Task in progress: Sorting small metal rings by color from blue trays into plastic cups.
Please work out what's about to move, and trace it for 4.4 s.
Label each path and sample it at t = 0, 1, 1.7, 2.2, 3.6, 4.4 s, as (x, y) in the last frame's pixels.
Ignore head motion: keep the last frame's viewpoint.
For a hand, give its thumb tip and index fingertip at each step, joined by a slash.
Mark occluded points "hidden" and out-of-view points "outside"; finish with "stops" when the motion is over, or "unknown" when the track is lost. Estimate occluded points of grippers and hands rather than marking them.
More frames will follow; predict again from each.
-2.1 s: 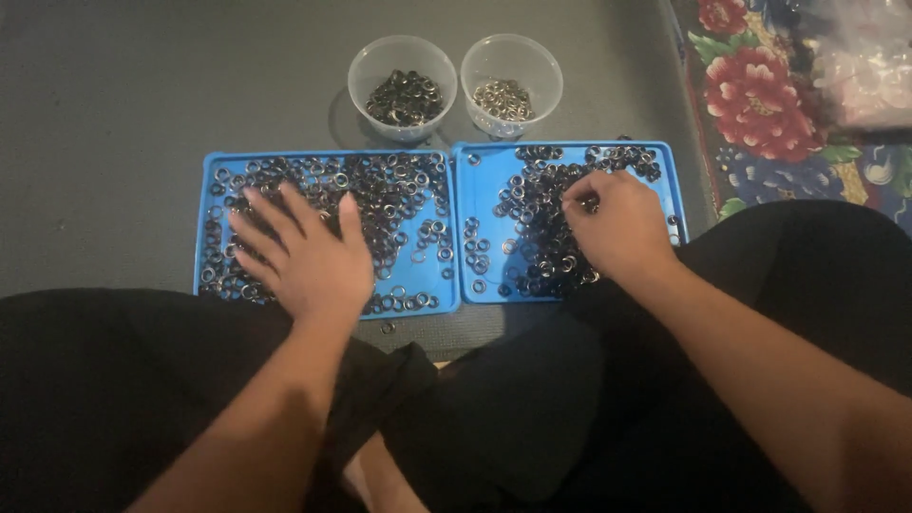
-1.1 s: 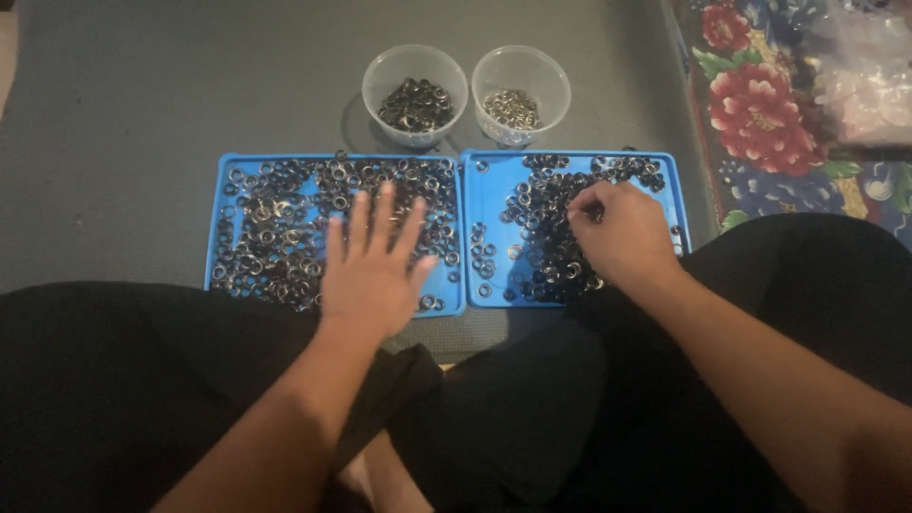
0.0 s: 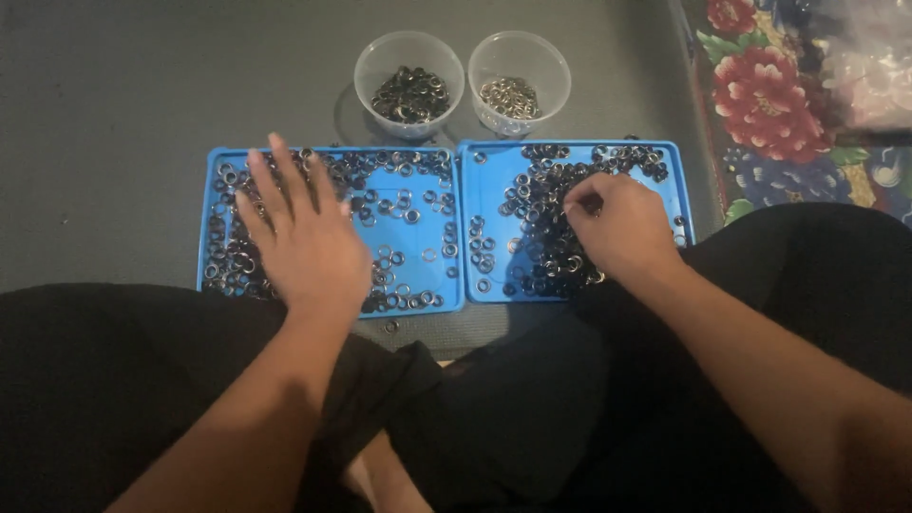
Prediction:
large pile of dark and silver metal rings: (278, 228) (278, 226) (265, 218) (273, 215) (295, 246) (266, 213)
left hand: (338, 199)/(311, 153) (426, 204)/(396, 163) (395, 234)/(381, 170) (415, 275)/(415, 207) (296, 146)/(268, 142) (383, 273)/(382, 230)

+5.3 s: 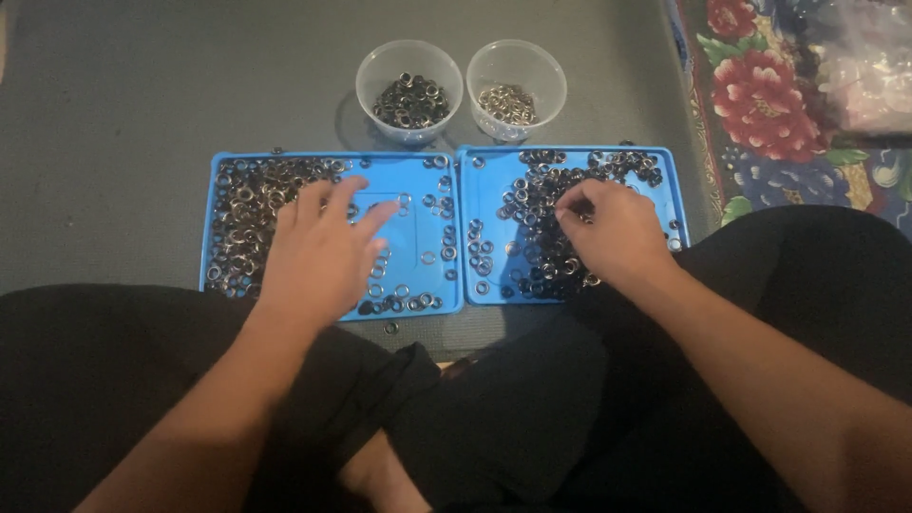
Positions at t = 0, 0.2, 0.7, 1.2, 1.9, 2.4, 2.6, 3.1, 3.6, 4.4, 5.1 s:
left hand: (373, 242)/(386, 212) (358, 233)/(346, 212) (393, 245)/(394, 218) (378, 288)/(367, 258) (364, 262)/(365, 250) (385, 271)/(375, 242) (382, 265)/(376, 254) (373, 265)/(367, 249) (383, 257)/(372, 261) (393, 252)/(386, 244) (380, 261)/(385, 249)
right hand: (569, 219)/(565, 209) (568, 218)/(565, 208) (567, 217)/(564, 209) (563, 218)/(558, 210) (567, 220)/(563, 210) (566, 215)/(562, 207) (566, 217)/(562, 208) (565, 216)/(560, 208) (565, 217)/(562, 209) (562, 219)/(557, 209) (513, 253)/(512, 237)

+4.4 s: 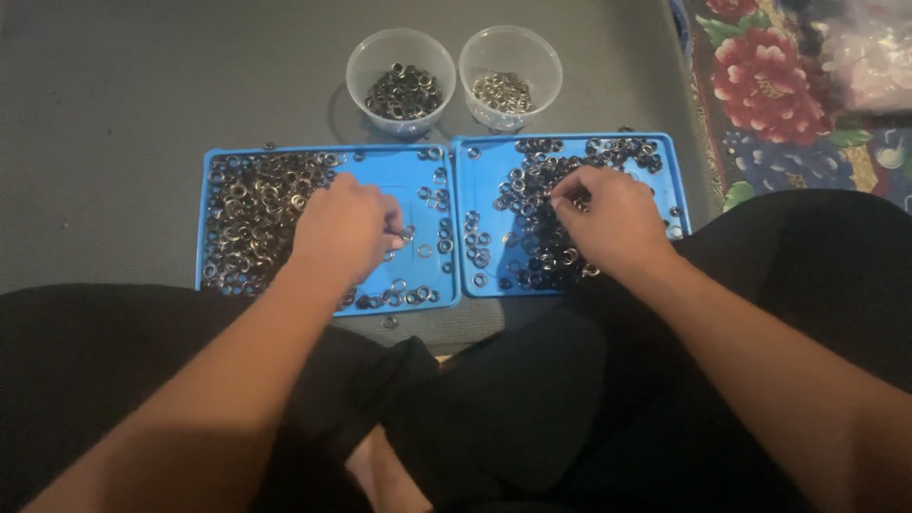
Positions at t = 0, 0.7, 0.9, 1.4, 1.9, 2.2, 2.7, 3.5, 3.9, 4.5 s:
smaller pile of dark and silver metal rings: (554, 212) (554, 212) (554, 212) (552, 198) (570, 198) (587, 193) (596, 185) (590, 187) (585, 187) (582, 190)
left hand: (395, 244)/(388, 236) (382, 253)/(387, 240) (383, 259)/(389, 252) (391, 250)/(401, 239) (392, 251)/(394, 235) (393, 250)/(390, 245) (385, 246)/(384, 236) (384, 248)/(388, 239) (383, 248)/(390, 237) (375, 242)/(375, 236)
right hand: (564, 208)/(559, 198) (515, 242)/(514, 227) (519, 244)/(518, 232) (475, 273)/(486, 214) (502, 231)/(532, 180) (539, 195)/(601, 168) (531, 237)/(536, 233) (560, 201)/(556, 210) (543, 191)/(537, 188) (520, 250)/(523, 236)

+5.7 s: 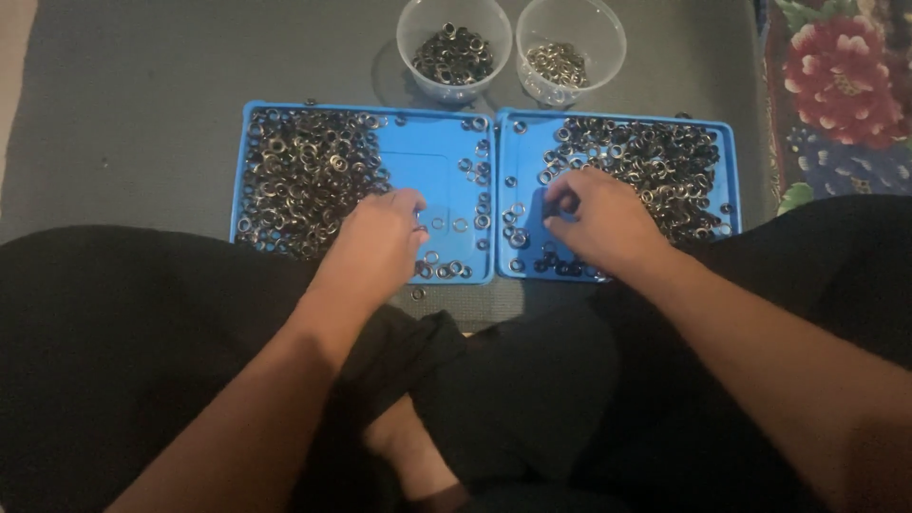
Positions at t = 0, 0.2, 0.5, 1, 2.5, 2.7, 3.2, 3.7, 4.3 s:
left hand: (418, 235)/(419, 212) (421, 241)/(419, 230) (431, 232)/(430, 227) (414, 204)/(416, 198) (447, 225)/(443, 211) (445, 223)/(437, 203) (450, 219)/(449, 211) (468, 218)/(462, 205) (462, 231)/(462, 221)
right hand: (551, 226)/(553, 204) (552, 228)/(553, 210) (550, 225)/(551, 213) (583, 214)/(582, 203) (559, 229)/(562, 214) (554, 242)/(553, 229) (582, 211)/(579, 200) (557, 226)/(563, 202) (543, 228)/(550, 215)

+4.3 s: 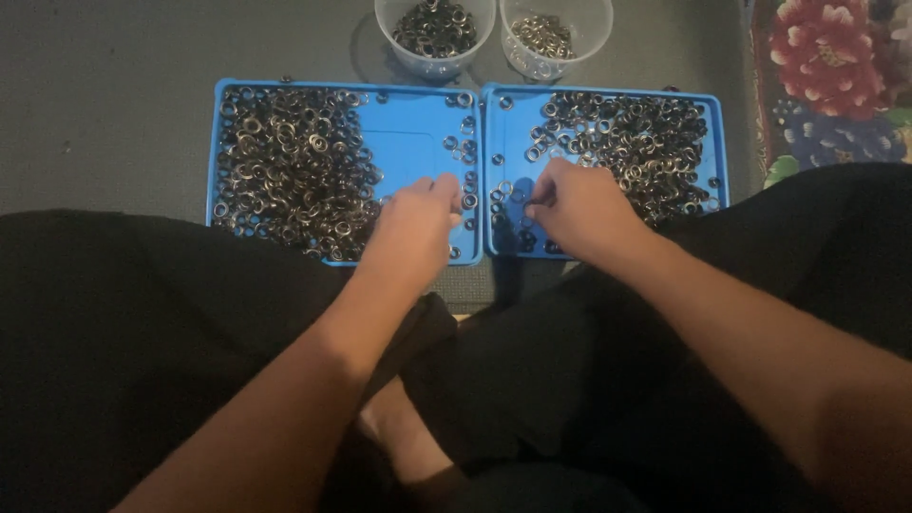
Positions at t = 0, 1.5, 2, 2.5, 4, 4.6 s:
left hand: (450, 219)/(449, 208) (403, 221)/(404, 202) (418, 203)/(418, 196) (421, 202)/(425, 197) (343, 145)/(336, 137) (394, 216)/(388, 192)
right hand: (532, 215)/(539, 202) (533, 219)/(545, 212) (554, 200)/(556, 191) (561, 23)/(564, 10) (550, 202)/(543, 191) (558, 195)/(553, 184)

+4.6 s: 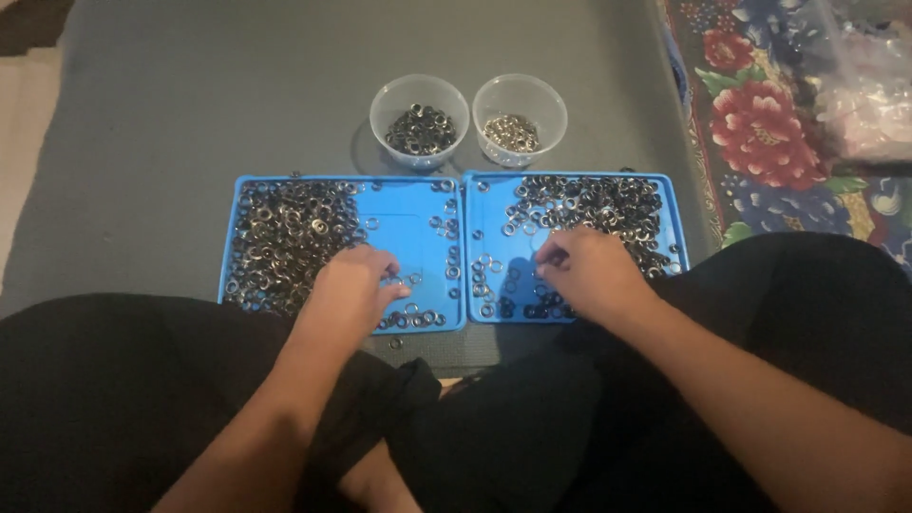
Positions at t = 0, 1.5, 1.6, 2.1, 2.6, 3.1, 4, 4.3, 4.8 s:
left hand: (400, 293)/(394, 272) (398, 296)/(394, 281) (402, 295)/(396, 282) (405, 289)/(412, 259) (412, 292)/(413, 280) (411, 292)/(413, 281) (415, 290)/(419, 280) (412, 296)/(417, 287) (409, 301)/(414, 298)
right hand: (549, 273)/(544, 262) (520, 278)/(519, 258) (519, 276)/(517, 264) (508, 275)/(505, 261) (498, 275)/(497, 264) (504, 271)/(497, 263) (511, 271)/(506, 264) (516, 287)/(518, 277) (518, 290)/(517, 275)

